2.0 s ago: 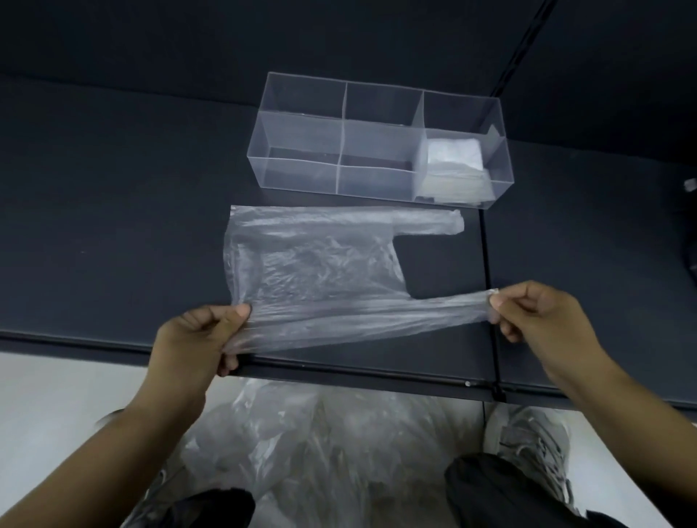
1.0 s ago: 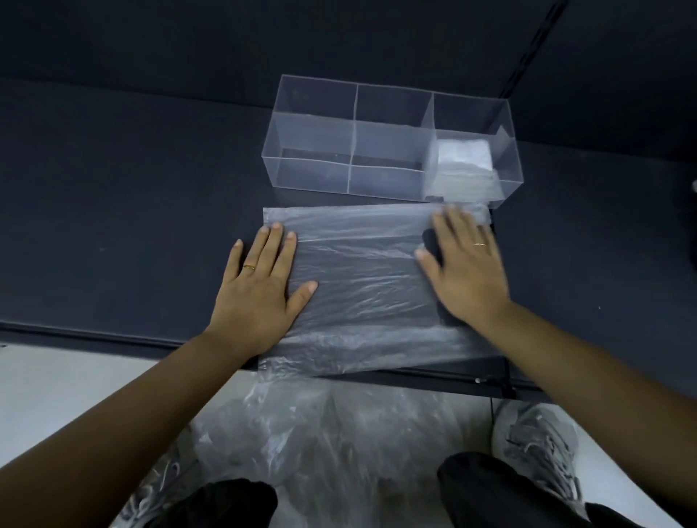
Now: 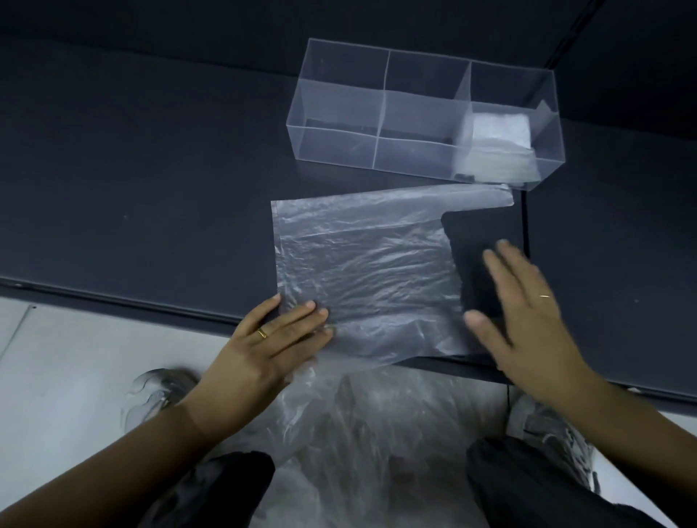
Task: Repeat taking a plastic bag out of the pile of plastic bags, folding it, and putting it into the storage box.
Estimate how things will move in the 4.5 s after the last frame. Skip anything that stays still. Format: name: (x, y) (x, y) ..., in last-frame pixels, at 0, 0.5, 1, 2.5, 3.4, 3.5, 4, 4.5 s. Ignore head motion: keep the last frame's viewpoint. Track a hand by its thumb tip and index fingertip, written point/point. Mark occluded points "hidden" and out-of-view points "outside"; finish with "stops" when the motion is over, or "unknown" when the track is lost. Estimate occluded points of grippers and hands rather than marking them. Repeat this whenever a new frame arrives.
translucent plastic bag: (370, 274) (368, 272) (359, 278) (355, 256) (330, 257) (332, 258) (332, 255) (357, 256)
left hand: (310, 348)/(331, 322) (323, 412)/(333, 316) (318, 343)/(328, 343) (347, 278)/(335, 230) (297, 278)/(256, 224) (301, 279)/(264, 225) (331, 314)/(314, 252) (318, 303)/(325, 268)
right hand: (464, 312)/(480, 250) (410, 356)/(415, 325) (405, 354)/(404, 352) (462, 209)/(469, 187) (379, 295)/(381, 261) (377, 306)/(380, 291) (397, 307)/(398, 289) (431, 280)/(437, 287)

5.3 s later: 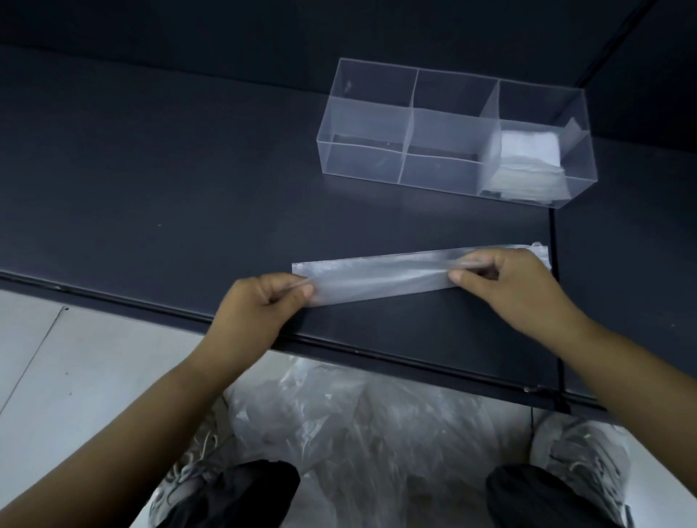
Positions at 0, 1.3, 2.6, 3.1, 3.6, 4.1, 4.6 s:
translucent plastic bag: (401, 274) (417, 270) (445, 312) (410, 304) (414, 309) (411, 287) (395, 285)
left hand: (310, 286)/(322, 293) (377, 340)/(367, 282) (515, 335)/(535, 307) (405, 288)/(418, 296) (392, 270)/(398, 252) (420, 305)/(440, 295) (364, 272)/(382, 278)
right hand: (447, 275)/(445, 278) (381, 325)/(384, 265) (561, 306)/(537, 312) (448, 332)/(451, 316) (446, 329)/(458, 320) (460, 290)/(460, 255) (415, 290)/(427, 283)

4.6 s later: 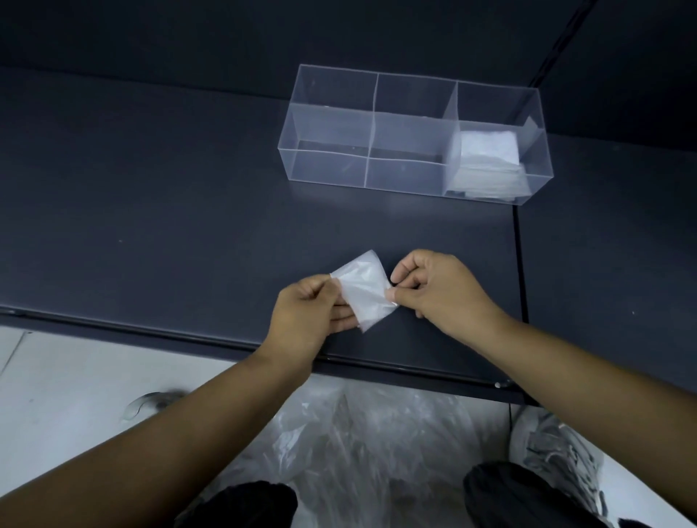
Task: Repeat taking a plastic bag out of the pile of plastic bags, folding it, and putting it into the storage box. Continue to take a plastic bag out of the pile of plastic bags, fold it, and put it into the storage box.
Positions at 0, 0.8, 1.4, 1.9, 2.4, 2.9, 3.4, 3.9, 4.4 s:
translucent plastic bag: (364, 290) (366, 293) (355, 287) (512, 135) (486, 147) stops
translucent plastic bag: hidden hidden hidden hidden hidden hidden hidden (413, 350) (447, 258)
left hand: (333, 278)/(350, 283) (375, 317)/(348, 261) (382, 307)/(343, 220) (393, 162)/(392, 131) (404, 214)/(401, 144) (350, 306)/(335, 252) (328, 329)/(314, 277) (315, 272)/(362, 276) (394, 230)/(358, 157)
right hand: (385, 293)/(395, 286) (393, 294)/(405, 283) (378, 294)/(385, 287) (528, 134)/(535, 153) (473, 151)/(471, 149) (471, 193)/(467, 189) (428, 475)/(425, 454) (454, 227)/(461, 251) (479, 213)/(486, 151)

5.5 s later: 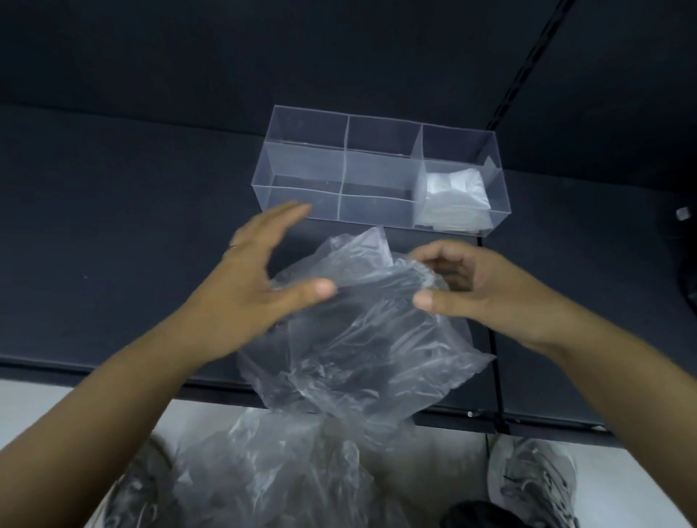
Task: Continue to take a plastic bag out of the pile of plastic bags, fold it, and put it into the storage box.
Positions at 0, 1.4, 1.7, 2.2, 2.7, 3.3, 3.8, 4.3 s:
translucent plastic bag: (365, 332) (360, 362) (367, 353) (365, 360) (321, 364) (314, 359) (325, 316) (331, 324)
left hand: (336, 286)/(322, 206) (315, 244)/(296, 220) (335, 236)/(342, 254) (392, 256)/(384, 251) (251, 249)/(259, 263) (230, 250)/(239, 264) (211, 241)/(218, 253) (250, 344)/(252, 354)
right hand: (410, 300)/(399, 272) (403, 235)/(406, 265) (388, 250)/(389, 266) (400, 218)/(379, 271) (450, 274)/(451, 276) (465, 266)/(468, 292) (463, 273)/(453, 269) (403, 409)/(379, 366)

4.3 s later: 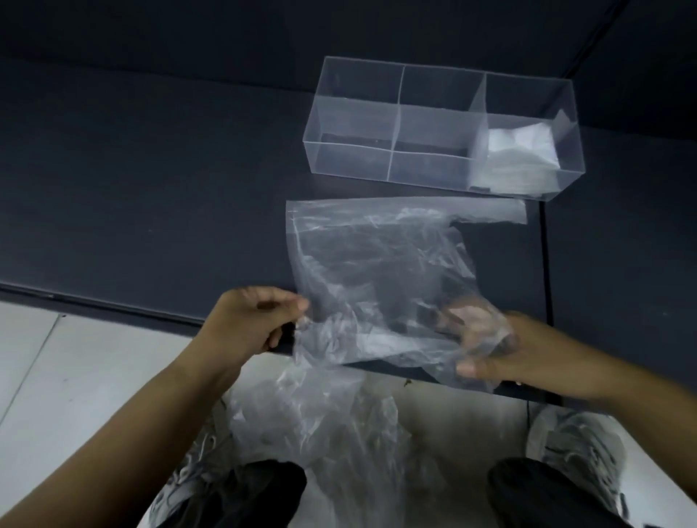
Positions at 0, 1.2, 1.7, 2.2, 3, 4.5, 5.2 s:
translucent plastic bag: (381, 285) (393, 282) (396, 281) (380, 278) (378, 288) (367, 265) (379, 269)
left hand: (302, 300)/(303, 310) (299, 263)/(295, 259) (355, 262)/(335, 214) (369, 336)/(350, 283) (343, 368)/(351, 355) (365, 296)/(344, 243) (371, 327)/(355, 253)
right hand: (456, 370)/(431, 328) (484, 261)/(484, 230) (474, 245)/(496, 212) (388, 327)/(395, 274) (367, 393)/(360, 343) (353, 265)/(351, 222) (442, 328)/(446, 307)

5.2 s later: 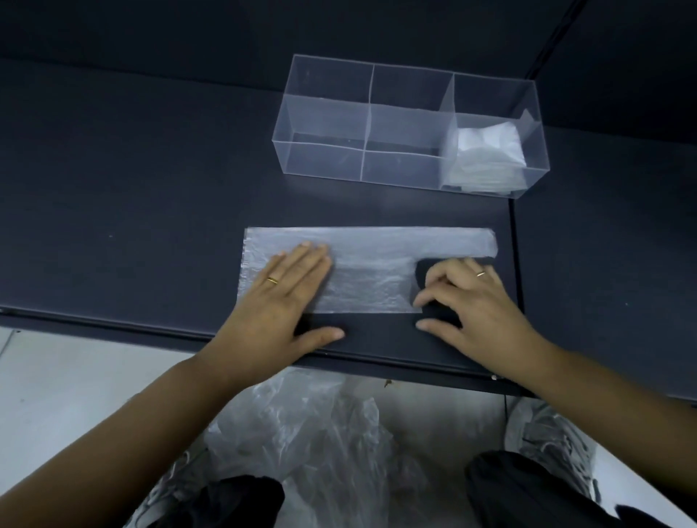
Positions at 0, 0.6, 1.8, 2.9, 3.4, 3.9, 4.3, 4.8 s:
translucent plastic bag: (354, 269) (366, 268) (365, 254) (385, 265) (384, 289) (364, 283) (371, 295) (376, 290)
left hand: (346, 328)/(328, 253) (344, 300)/(347, 277) (349, 310)/(323, 258) (327, 303)/(331, 250) (454, 320)/(467, 294) (366, 260)/(390, 262) (337, 230)/(349, 230) (399, 365)/(394, 308)
right hand: (419, 325)/(421, 304) (387, 331)/(389, 246) (391, 240)/(388, 202) (496, 271)/(505, 267) (466, 305)/(448, 298) (401, 310)/(401, 293) (414, 323)/(422, 311) (417, 321)/(421, 313)

